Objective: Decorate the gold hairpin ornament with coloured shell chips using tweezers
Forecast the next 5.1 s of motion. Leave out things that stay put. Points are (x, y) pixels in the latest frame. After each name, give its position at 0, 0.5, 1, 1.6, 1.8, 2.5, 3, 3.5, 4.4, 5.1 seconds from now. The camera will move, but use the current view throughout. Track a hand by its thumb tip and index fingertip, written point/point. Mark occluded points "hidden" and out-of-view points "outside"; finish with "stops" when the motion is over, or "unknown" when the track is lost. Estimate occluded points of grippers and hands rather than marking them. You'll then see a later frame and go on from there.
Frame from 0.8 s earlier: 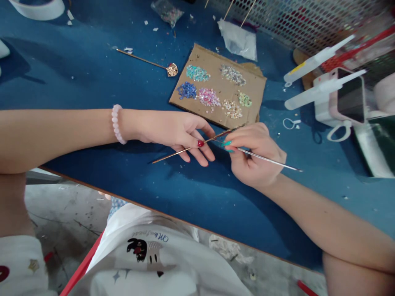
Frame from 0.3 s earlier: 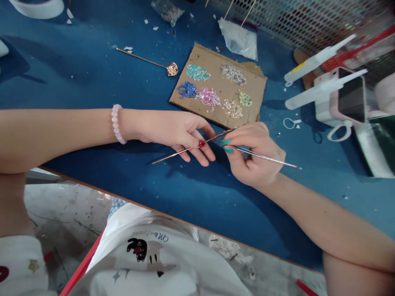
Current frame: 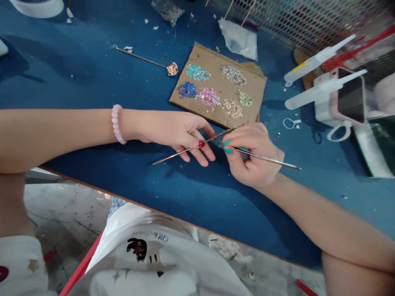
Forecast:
gold hairpin with coloured ornament: (207, 141) (207, 141) (207, 141) (207, 141) (207, 141) (206, 141) (206, 140) (201, 152) (199, 165) (199, 165)
metal tweezers: (259, 156) (258, 156) (259, 155) (258, 155) (257, 156) (257, 157) (260, 157) (245, 140) (227, 149) (230, 143)
left hand: (205, 151)/(217, 146) (205, 152)/(219, 146) (206, 153)/(219, 145) (205, 152)/(219, 146) (206, 152)/(219, 144) (205, 151)/(219, 143) (203, 151)/(223, 143) (190, 151)/(198, 161) (192, 157)/(192, 173) (189, 158)/(190, 173)
right hand: (222, 146)/(224, 151) (222, 146)/(224, 150) (220, 147)/(224, 150) (222, 145)/(222, 149) (223, 146)/(222, 150) (223, 147)/(222, 152) (222, 147)/(224, 150) (223, 148)/(226, 143) (212, 160)/(215, 158) (211, 158)/(216, 155)

